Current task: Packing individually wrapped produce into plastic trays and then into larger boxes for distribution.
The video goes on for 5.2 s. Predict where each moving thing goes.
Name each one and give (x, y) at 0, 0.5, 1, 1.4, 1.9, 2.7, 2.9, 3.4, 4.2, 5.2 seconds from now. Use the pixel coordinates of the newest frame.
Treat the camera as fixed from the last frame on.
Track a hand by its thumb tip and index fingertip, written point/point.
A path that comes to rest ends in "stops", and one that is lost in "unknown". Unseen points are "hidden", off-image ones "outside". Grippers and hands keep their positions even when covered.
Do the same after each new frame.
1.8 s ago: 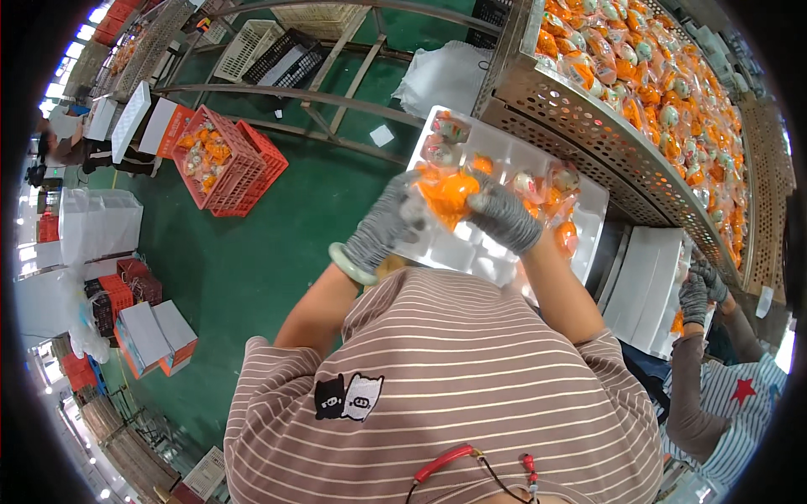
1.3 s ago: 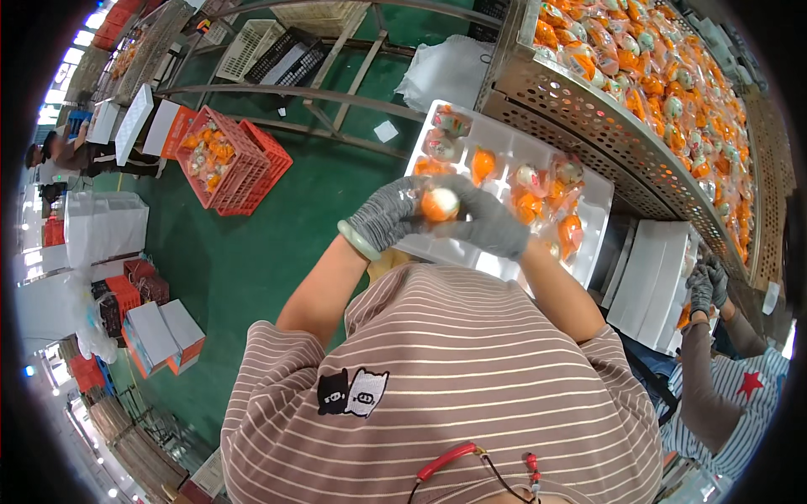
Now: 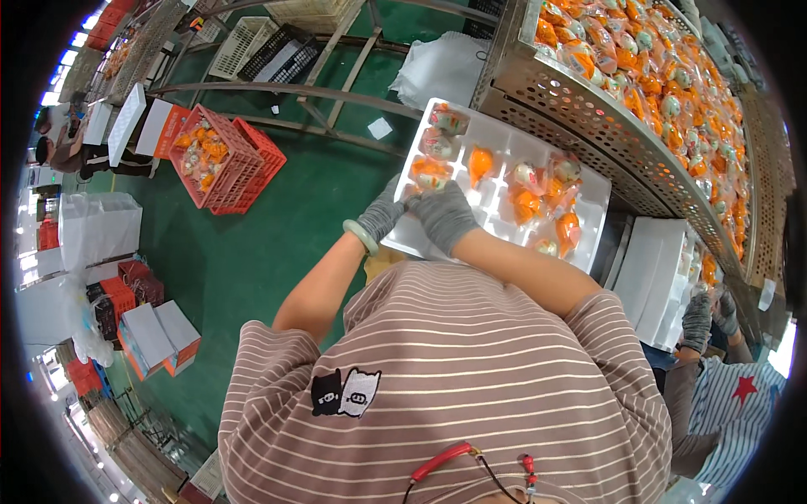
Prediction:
wrapped egg in orange and clear film: (479, 164) (479, 159) (447, 189) (405, 231) (404, 227) hidden hidden hidden hidden hidden
wrapped egg in orange and clear film: (525, 175) (525, 175) (525, 175) (525, 175) (525, 175) (538, 159) (488, 180) (482, 207) (466, 189) hidden
wrapped egg in orange and clear film: (525, 204) (525, 204) (525, 204) (525, 204) (525, 204) (525, 204) (525, 204) (525, 204) (525, 204) (509, 191)
left hand: (415, 194)/(410, 176) (404, 197)/(398, 173) (431, 194)/(434, 170) (382, 191)/(394, 190) (394, 212)/(397, 196) (489, 186)/(496, 184) (488, 174)/(505, 176) (467, 221)/(461, 203) (453, 190)/(455, 176) (474, 192)/(485, 170)
right hand: (428, 210)/(425, 205) (482, 172)/(477, 141) (450, 186)/(449, 165) (413, 236)/(412, 225) (407, 237)/(405, 227) (545, 177)/(547, 170) (481, 223)/(481, 208) (483, 219)/(483, 190) (473, 201)/(475, 186) (510, 200)/(520, 172)

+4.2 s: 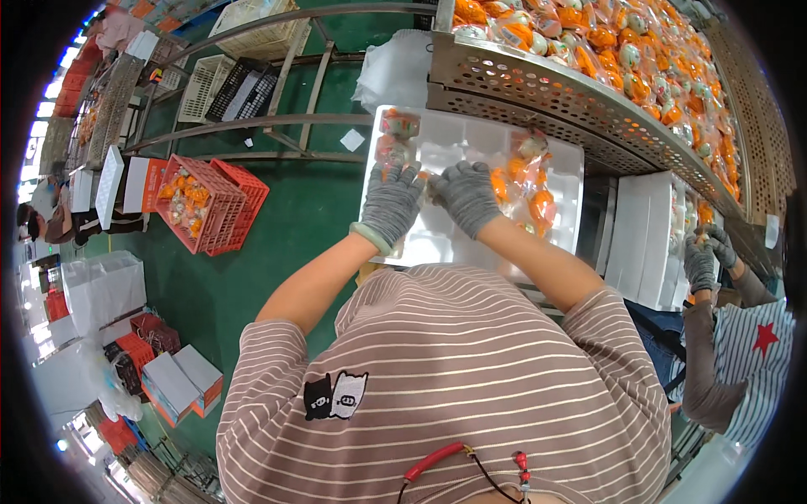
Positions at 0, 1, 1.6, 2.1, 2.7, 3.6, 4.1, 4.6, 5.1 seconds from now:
wrapped egg in orange and clear film: (498, 185) (468, 183) (427, 219) (425, 213) (428, 214) stops
wrapped egg in orange and clear film: (518, 169) (518, 169) (518, 169) (518, 169) (495, 183) (442, 157) stops
wrapped egg in orange and clear film: (530, 146) (530, 146) (530, 146) (530, 146) (530, 146) (530, 146) (530, 146) (533, 141) (457, 158)
left hand: (417, 193)/(418, 177) (432, 192)/(439, 168) (418, 230)/(426, 234) (426, 239)/(424, 227) (475, 216)/(469, 180) (433, 163)/(430, 149) (424, 155)/(429, 152) (443, 151)/(444, 138) (444, 163)/(450, 154)
right hand: (440, 198)/(440, 183) (468, 193)/(476, 160) (423, 227)/(441, 211) (440, 223)/(444, 213) (516, 171)/(500, 173) (457, 168)/(459, 139) (452, 160)/(449, 158) (523, 145)/(525, 130) (457, 175)/(451, 141)

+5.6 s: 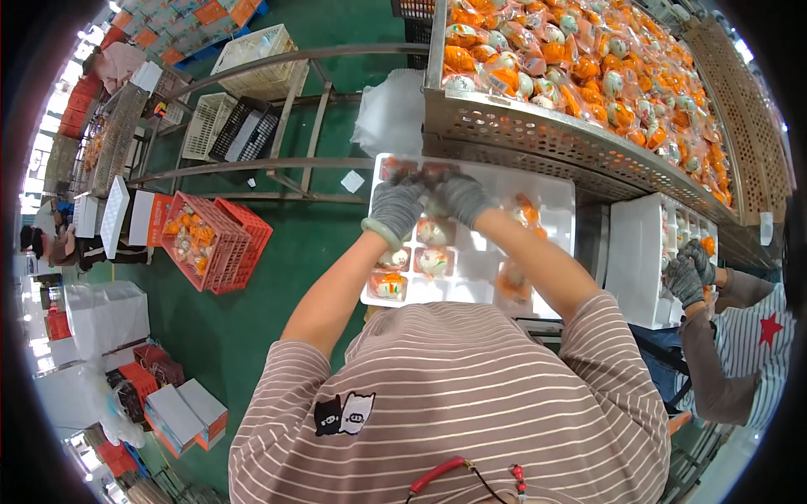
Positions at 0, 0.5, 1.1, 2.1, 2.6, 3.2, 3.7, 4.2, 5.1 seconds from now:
wrapped egg in orange and clear film: (535, 242) (535, 242) (535, 242) (535, 242) (536, 240) (538, 238) (502, 232) (459, 238) (431, 295)
left hand: (418, 202)/(422, 181) (423, 193)/(422, 172) (437, 201)/(438, 192) (433, 216)/(434, 196) (441, 210)/(445, 206) (427, 193)/(427, 173) (493, 258)/(490, 210) (460, 256)/(459, 201) (432, 321)/(445, 272)
right hand: (437, 197)/(432, 179) (520, 229)/(526, 202) (473, 217)/(478, 194) (449, 216)/(450, 202) (494, 223)/(493, 213) (540, 247)/(549, 230) (526, 227)/(509, 223) (476, 244)/(470, 215) (433, 319)/(426, 280)

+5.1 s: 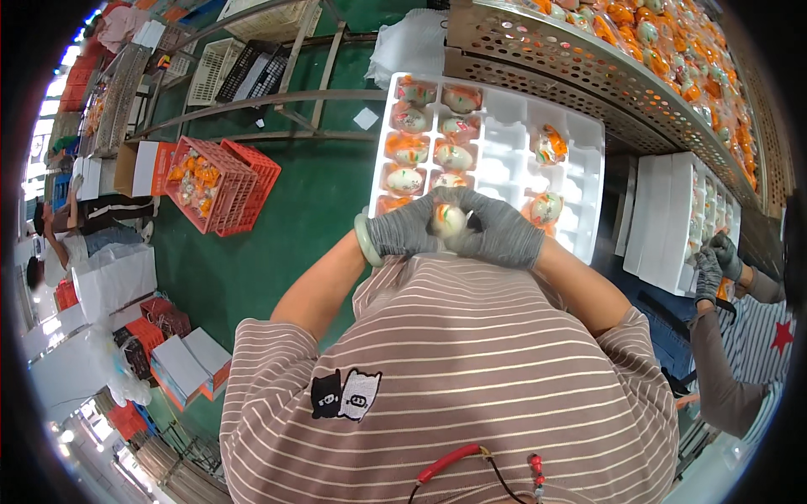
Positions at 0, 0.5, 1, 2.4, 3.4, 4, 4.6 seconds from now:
wrapped egg in orange and clear film: (449, 219) (472, 230) (442, 216) hidden hidden hidden (445, 218)
wrapped egg in orange and clear film: (549, 145) (549, 145) (549, 145) (543, 137) (514, 166) (501, 193) (495, 137)
left hand: (448, 251)/(464, 199) (453, 239)/(456, 210) (421, 242)/(422, 227) (490, 183)/(494, 152) (501, 160)/(505, 136) (497, 217)/(497, 185) (483, 166)/(477, 136)
right hand: (450, 246)/(443, 203) (472, 244)/(468, 212) (452, 236)/(453, 210) (551, 140)/(552, 131) (519, 169)/(509, 154) (503, 206)/(508, 180) (504, 149)/(506, 132)

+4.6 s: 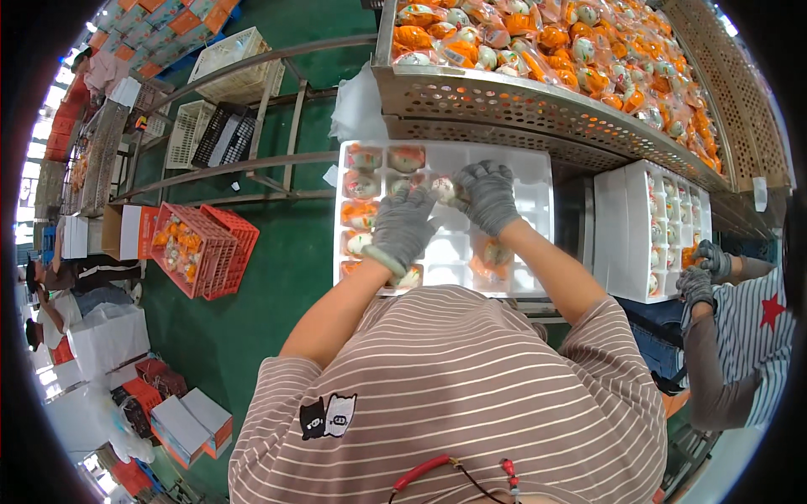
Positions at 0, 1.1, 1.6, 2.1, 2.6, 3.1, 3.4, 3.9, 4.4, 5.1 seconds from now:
wrapped egg in orange and clear film: (492, 253) (485, 246) (459, 216) (450, 216) stops
bunch of wrapped eggs: hidden hidden hidden hidden hidden hidden hidden (533, 18) (546, 25) (549, 25)
left hand: (438, 219)/(430, 190) (472, 252)/(472, 219) (461, 242)/(461, 226) (439, 235)/(437, 206) (444, 241)/(443, 203) (534, 87)/(543, 40) (559, 80)/(554, 30) (530, 45)/outside (524, 51)/(538, 5) (539, 28)/outside
right hand: (456, 199)/(457, 182) (496, 257)/(496, 227) (449, 232)/(461, 206) (458, 225)/(449, 216) (605, 77)/(615, 53) (574, 92)/(556, 54) (567, 78)/(566, 42) (546, 11)/(554, 1) (553, 9)/(546, 19) (553, 5)/(537, 9)

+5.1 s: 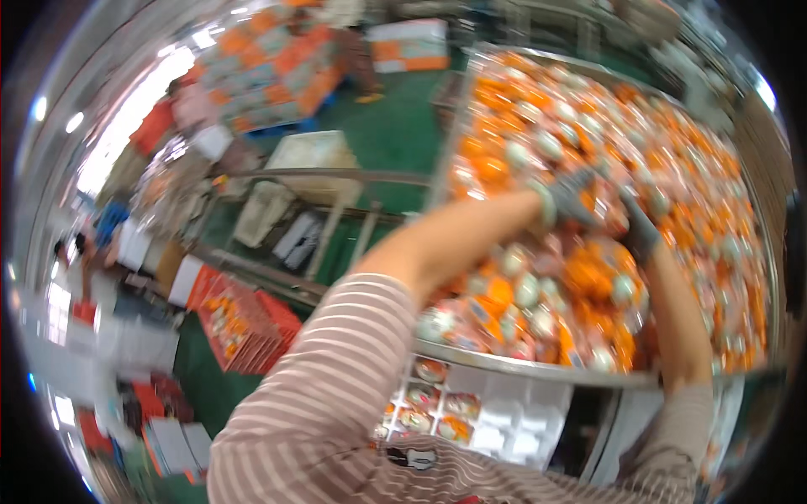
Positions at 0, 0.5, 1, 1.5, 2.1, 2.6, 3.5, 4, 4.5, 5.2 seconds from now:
bunch of wrapped eggs: (605, 212) (628, 205) (461, 455) (491, 428) stops
wrapped egg in orange and clear film: hidden hidden hidden (404, 430) (429, 476) (470, 493) (433, 480) hidden hidden hidden
wrapped egg in orange and clear film: hidden hidden hidden (442, 458) (445, 453) (447, 450) (409, 442) (437, 449) (433, 450) (444, 451)
left hand: (593, 225)/(599, 178) (621, 225)/(660, 126) (452, 475)/(471, 433) (401, 424)/(416, 408) (405, 473)/(421, 455) (436, 450)/(437, 432) (382, 445)/(388, 430) (418, 451)/(424, 438) (420, 449)/(423, 431) (424, 455)/(420, 442)
right hand: (612, 184)/(594, 191) (659, 165)/(620, 157) (485, 443)/(470, 431) (522, 410)/(539, 388) (427, 480)/(451, 448) (475, 498)/(471, 481) (433, 472)/(441, 443) (426, 472)/(439, 446) (422, 467)/(438, 442) (431, 462)/(447, 439)

